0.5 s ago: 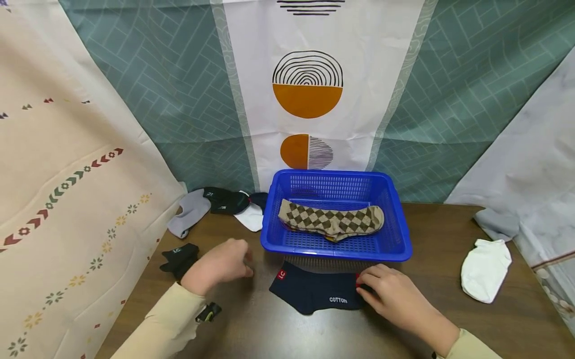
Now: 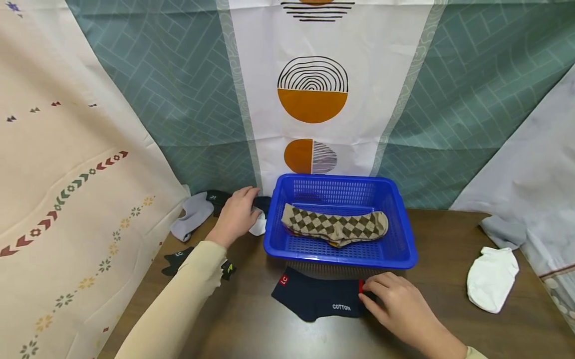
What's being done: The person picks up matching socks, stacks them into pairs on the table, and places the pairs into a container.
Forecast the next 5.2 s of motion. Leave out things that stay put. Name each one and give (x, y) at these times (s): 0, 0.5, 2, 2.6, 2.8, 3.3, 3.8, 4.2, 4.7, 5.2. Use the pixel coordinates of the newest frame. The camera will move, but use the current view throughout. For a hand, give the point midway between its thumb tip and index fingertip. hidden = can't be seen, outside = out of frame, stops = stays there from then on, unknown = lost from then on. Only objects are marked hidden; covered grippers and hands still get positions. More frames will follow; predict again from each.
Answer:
navy COTTON sock with red marks: (263, 203) hidden (249, 190) (303, 231) (324, 251) (328, 258) (338, 268) (339, 283) (327, 278) (332, 268)
left hand: (256, 201) (274, 198) (249, 191) (301, 229) (321, 246) (325, 262) (340, 261) (337, 264) (328, 283) (323, 277)
right hand: (360, 296) (353, 294) (347, 287) (340, 273) (337, 266) (346, 258) (350, 251) (348, 267) (326, 271) (335, 285)

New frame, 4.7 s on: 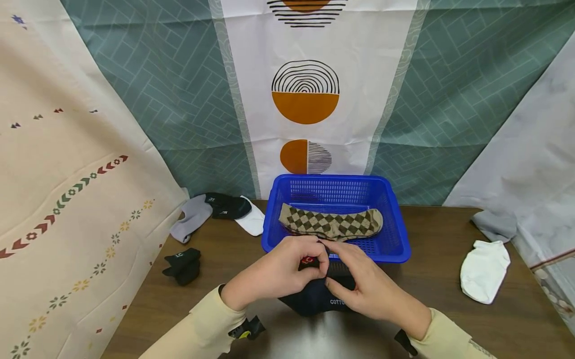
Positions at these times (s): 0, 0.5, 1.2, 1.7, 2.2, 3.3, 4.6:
navy COTTON sock with red marks: (322, 271) (326, 262) (320, 261) (318, 260) (321, 270) (321, 290) (320, 289)
left hand: (322, 275) (317, 270) (288, 249) (281, 248) (284, 262) (285, 285) (279, 277)
right hand: (321, 265) (329, 279) (351, 261) (362, 263) (362, 274) (354, 292) (353, 293)

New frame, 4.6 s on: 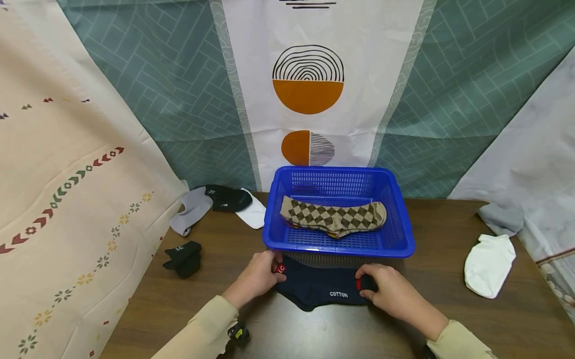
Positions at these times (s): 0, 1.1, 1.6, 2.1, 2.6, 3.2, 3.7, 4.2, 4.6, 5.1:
navy COTTON sock with red marks: (322, 284) (322, 286) (322, 285) (321, 285) (322, 294) (322, 298) (321, 281) (328, 237) (330, 203) (329, 208)
left hand: (280, 271) (289, 285) (287, 280) (281, 268) (282, 280) (285, 279) (273, 261) (288, 230) (296, 200) (299, 205)
right hand: (355, 288) (351, 287) (352, 289) (359, 278) (360, 288) (357, 285) (374, 282) (375, 238) (368, 205) (364, 207)

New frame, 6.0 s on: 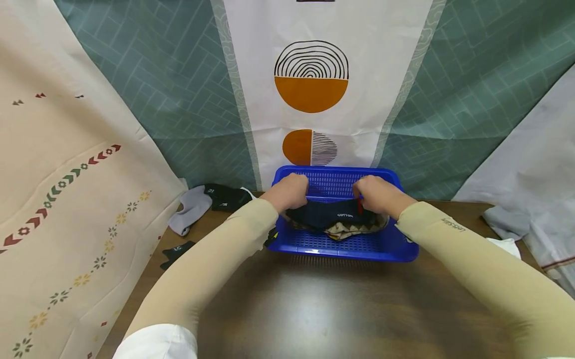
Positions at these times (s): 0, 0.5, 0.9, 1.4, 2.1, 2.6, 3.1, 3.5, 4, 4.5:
white ankle sock: (507, 247) (507, 247) (507, 247) (507, 247) (507, 247) (507, 247) (504, 264) (485, 266) (409, 297) (344, 329)
left hand: (300, 201) (294, 212) (302, 203) (317, 227) (318, 282) (311, 284) (306, 284) (306, 287) (309, 292) (328, 293)
right hand: (357, 203) (359, 215) (350, 201) (342, 224) (341, 293) (405, 241) (467, 256) (461, 267) (404, 283) (337, 293)

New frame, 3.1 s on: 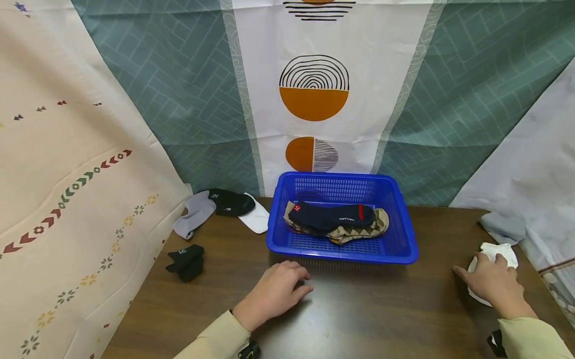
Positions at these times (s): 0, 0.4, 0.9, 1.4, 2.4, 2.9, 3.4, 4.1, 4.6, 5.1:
white ankle sock: (495, 261) (478, 264) (407, 289) (348, 306) (339, 281) (345, 270) (339, 287) (336, 290) (334, 287) (330, 287)
left hand: (308, 285) (308, 288) (311, 292) (330, 292) (331, 274) (332, 275) (332, 273) (327, 288) (298, 274) (299, 279)
right hand: (464, 259) (458, 269) (403, 284) (339, 292) (339, 274) (344, 280) (331, 298) (333, 295) (346, 289) (357, 291)

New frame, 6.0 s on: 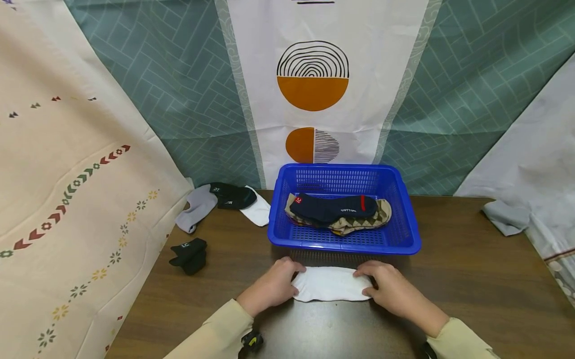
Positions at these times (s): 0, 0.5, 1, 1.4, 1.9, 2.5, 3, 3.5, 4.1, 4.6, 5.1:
white ankle sock: (258, 210) (258, 210) (258, 210) (258, 210) (258, 210) (259, 200) (259, 193) (249, 194) (275, 235) (329, 257) (350, 257)
left hand: (298, 281) (300, 284) (296, 289) (286, 277) (261, 213) (267, 215) (258, 193) (245, 184) (275, 225) (331, 257) (341, 252)
right hand: (356, 283) (355, 287) (356, 288) (364, 277) (367, 275) (366, 275) (362, 272) (360, 273) (347, 265) (333, 254) (340, 245)

